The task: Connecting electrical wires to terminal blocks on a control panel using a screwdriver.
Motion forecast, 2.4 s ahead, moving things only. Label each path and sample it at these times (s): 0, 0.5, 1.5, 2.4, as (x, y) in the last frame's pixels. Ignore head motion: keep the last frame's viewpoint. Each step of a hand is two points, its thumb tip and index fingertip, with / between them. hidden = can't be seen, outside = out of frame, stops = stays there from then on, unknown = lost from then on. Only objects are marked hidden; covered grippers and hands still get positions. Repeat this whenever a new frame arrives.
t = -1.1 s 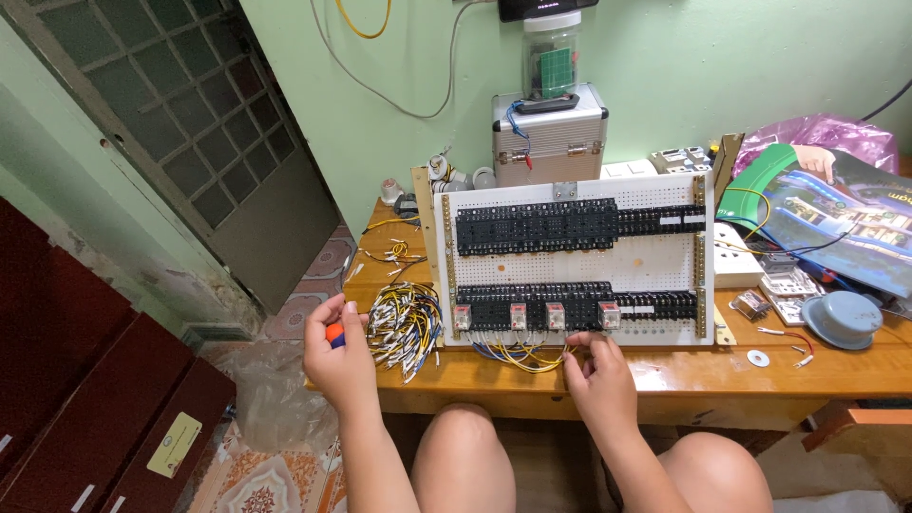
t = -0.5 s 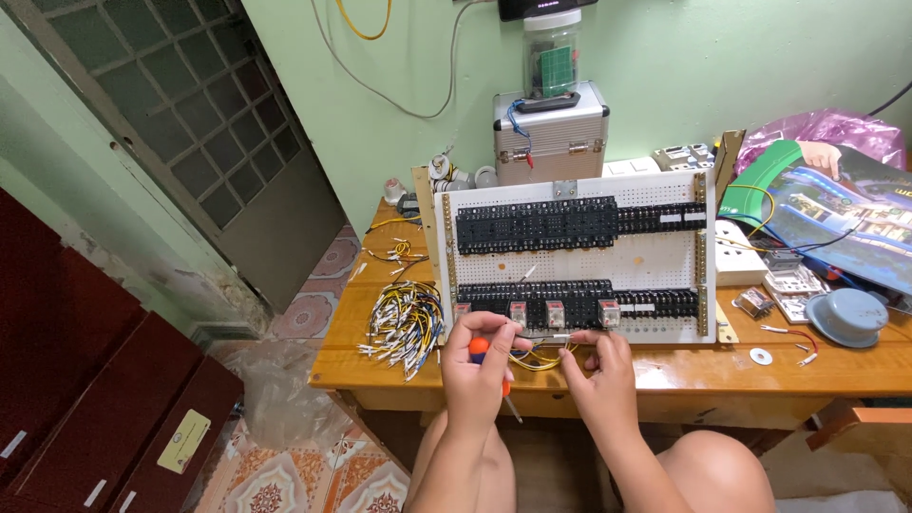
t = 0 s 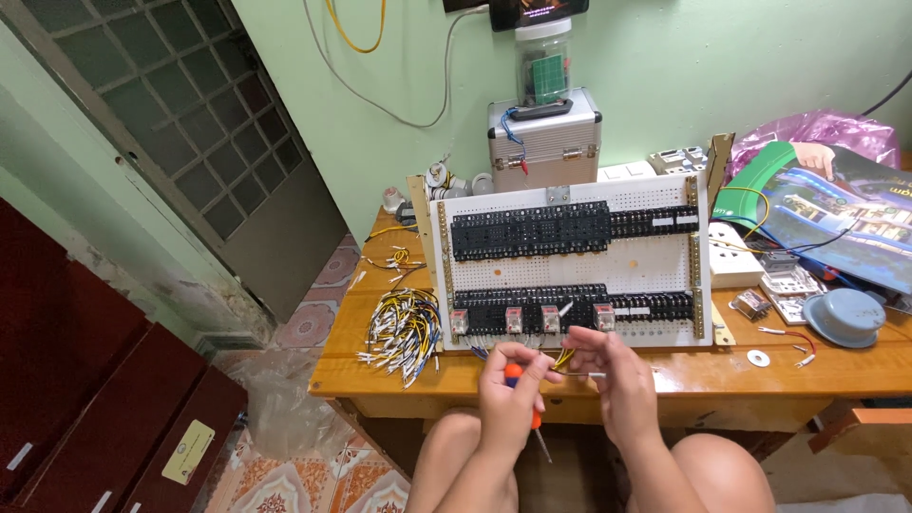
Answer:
orange and blue screwdriver: (526, 400) (561, 423) (574, 425) (456, 373)
thin dark wire with white ends: (543, 351) (585, 389) (565, 375) (509, 350)
left hand: (545, 358)/(533, 362) (592, 409)/(580, 410) (597, 438)/(578, 402) (469, 370)/(454, 378)
right hand: (611, 336)/(572, 332) (574, 366)/(581, 334) (567, 362)/(559, 354) (508, 357)/(512, 351)

